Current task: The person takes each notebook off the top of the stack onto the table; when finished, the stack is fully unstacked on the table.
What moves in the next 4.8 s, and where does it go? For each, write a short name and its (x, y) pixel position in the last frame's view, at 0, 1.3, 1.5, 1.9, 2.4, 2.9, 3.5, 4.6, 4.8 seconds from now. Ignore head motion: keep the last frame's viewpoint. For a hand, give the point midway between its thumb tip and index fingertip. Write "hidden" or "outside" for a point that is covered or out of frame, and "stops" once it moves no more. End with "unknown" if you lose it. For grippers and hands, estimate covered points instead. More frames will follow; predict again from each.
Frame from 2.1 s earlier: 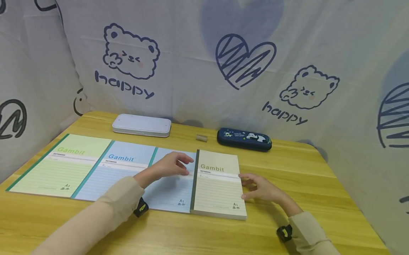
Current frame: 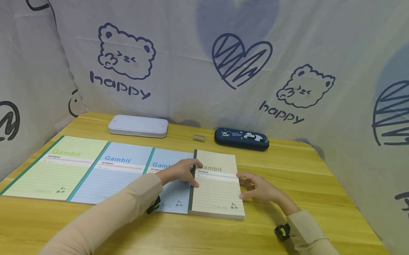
beige Gambit notebook with dark spine: (216, 181) (210, 179) (208, 179) (205, 178) (201, 177) (193, 180) (183, 183) (154, 203) (145, 211)
left hand: (200, 174) (194, 170) (194, 169) (194, 169) (190, 167) (183, 166) (173, 167) (152, 172) (147, 178)

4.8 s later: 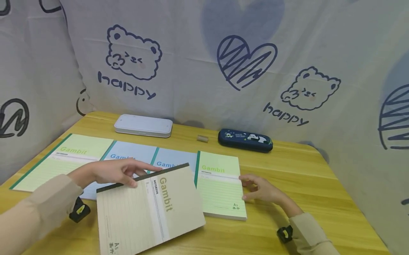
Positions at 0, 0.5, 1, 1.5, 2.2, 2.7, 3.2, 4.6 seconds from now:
beige Gambit notebook with dark spine: (150, 208) (124, 223) (104, 226) (78, 232) (53, 235) (45, 235) (41, 235) (43, 232)
left hand: (151, 176) (135, 184) (122, 186) (105, 192) (80, 196) (74, 198) (69, 199) (110, 173)

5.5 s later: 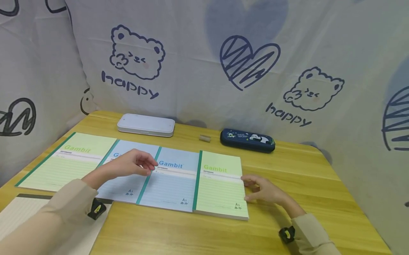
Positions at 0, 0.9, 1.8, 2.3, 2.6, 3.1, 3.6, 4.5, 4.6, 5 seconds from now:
green Gambit notebook: (220, 183) (220, 183) (220, 183) (220, 183) (220, 183) (221, 181) (216, 181) (207, 179) (205, 182) (196, 190)
left hand: (155, 168) (187, 169) (203, 174) (204, 178) (204, 178) (204, 177) (201, 178) (191, 168) (189, 169) (180, 171)

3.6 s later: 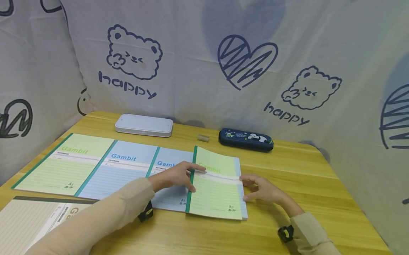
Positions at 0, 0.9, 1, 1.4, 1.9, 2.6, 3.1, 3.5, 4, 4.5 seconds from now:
green Gambit notebook: (215, 181) (205, 179) (203, 182) (195, 190) (186, 203) (173, 231) (159, 237) (149, 240) (142, 241) (140, 241)
left hand: (200, 178) (189, 168) (187, 169) (179, 172) (174, 181) (171, 196) (161, 202) (155, 205) (149, 206) (147, 206)

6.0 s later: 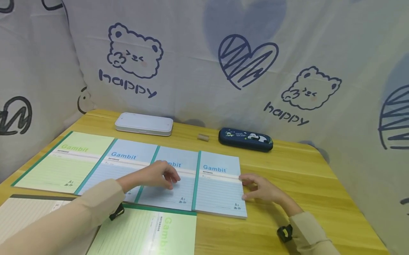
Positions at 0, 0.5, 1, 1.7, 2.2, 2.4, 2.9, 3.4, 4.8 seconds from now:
blue Gambit notebook: (219, 183) (219, 183) (219, 183) (219, 182) (221, 182) (221, 183) (227, 182) (233, 180) (273, 185)
left hand: (176, 182) (192, 178) (196, 176) stops
right hand: (237, 183) (237, 182) (237, 182) (234, 182) (233, 181) (233, 181) (241, 179) (249, 174) (286, 182)

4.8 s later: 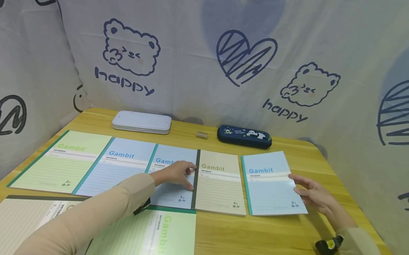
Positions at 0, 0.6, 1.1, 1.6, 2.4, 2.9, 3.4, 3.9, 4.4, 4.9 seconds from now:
blue Gambit notebook: (272, 183) (267, 185) stops
right hand: (285, 179) (278, 182) (278, 188) (270, 178) (249, 167) (240, 160) (233, 157) (229, 158) stops

